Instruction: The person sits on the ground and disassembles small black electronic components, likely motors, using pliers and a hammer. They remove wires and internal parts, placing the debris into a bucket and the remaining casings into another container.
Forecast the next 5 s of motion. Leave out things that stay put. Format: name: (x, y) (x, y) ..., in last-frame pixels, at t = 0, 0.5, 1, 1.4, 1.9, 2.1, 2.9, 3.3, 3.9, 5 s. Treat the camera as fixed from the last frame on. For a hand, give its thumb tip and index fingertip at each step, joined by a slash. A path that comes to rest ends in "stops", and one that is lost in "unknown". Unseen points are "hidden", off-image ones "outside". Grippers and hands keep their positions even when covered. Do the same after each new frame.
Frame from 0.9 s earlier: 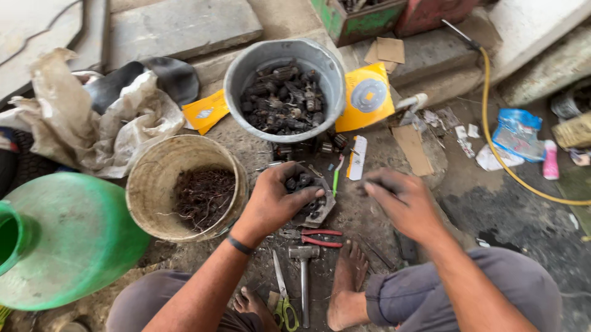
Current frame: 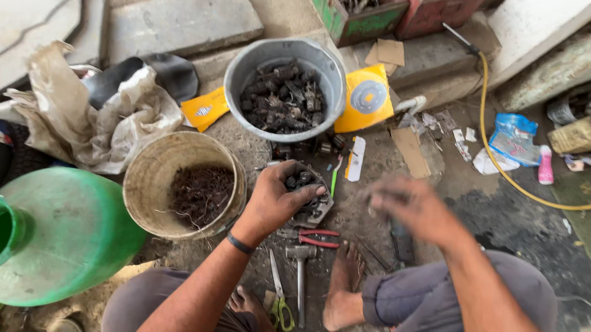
small black motor armature: (299, 180) (291, 179) (296, 180) (297, 182) (288, 170) (292, 179) (291, 177) (293, 179) (297, 184) (297, 179)
left hand: (319, 193)/(307, 181) (316, 182)/(310, 177) (316, 189)/(301, 178) (319, 185)/(313, 178) (308, 177)/(300, 172) (316, 184)/(309, 180) (313, 185)/(306, 180) (315, 187)/(302, 178) (319, 192)/(311, 185) (320, 185)/(311, 177)
right hand: (366, 204)/(359, 199) (339, 205)/(333, 192) (375, 191)/(371, 179) (345, 210)/(338, 198) (367, 189)/(363, 179) (341, 203)/(339, 180) (351, 198)/(346, 183) (339, 198)/(334, 190) (343, 208)/(339, 183) (334, 210)/(332, 197)

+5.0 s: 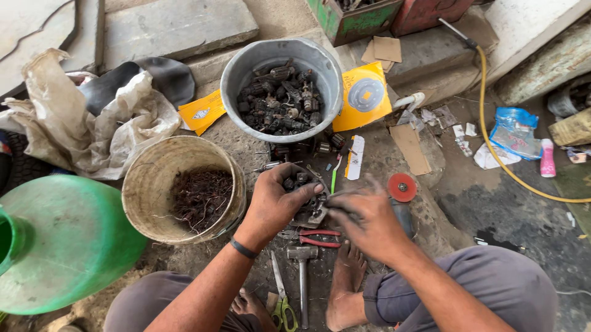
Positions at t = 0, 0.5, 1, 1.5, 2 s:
right hand: (333, 213)/(331, 200) (358, 199)/(355, 194) (341, 207)/(336, 195) (358, 197)/(353, 181) (340, 210)/(333, 202)

